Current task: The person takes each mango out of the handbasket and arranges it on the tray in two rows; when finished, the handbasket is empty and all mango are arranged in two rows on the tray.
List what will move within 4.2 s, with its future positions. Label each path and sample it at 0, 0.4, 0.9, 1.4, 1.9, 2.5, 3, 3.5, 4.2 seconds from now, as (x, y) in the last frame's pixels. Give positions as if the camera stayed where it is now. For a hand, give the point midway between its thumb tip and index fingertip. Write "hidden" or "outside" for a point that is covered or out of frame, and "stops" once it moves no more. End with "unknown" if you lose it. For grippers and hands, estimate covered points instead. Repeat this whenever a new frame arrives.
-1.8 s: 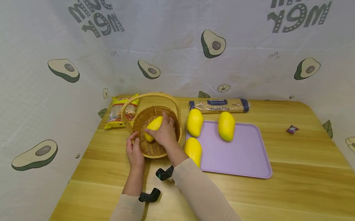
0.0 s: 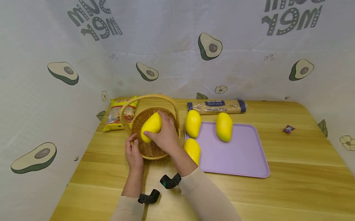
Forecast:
yellow mango: (151, 127) (153, 139) (169, 152) (190, 149) (205, 151) (214, 150) (225, 156) stops
right hand: (158, 121) (155, 134) (170, 149) (195, 145) (207, 143) (218, 143) (229, 148) stops

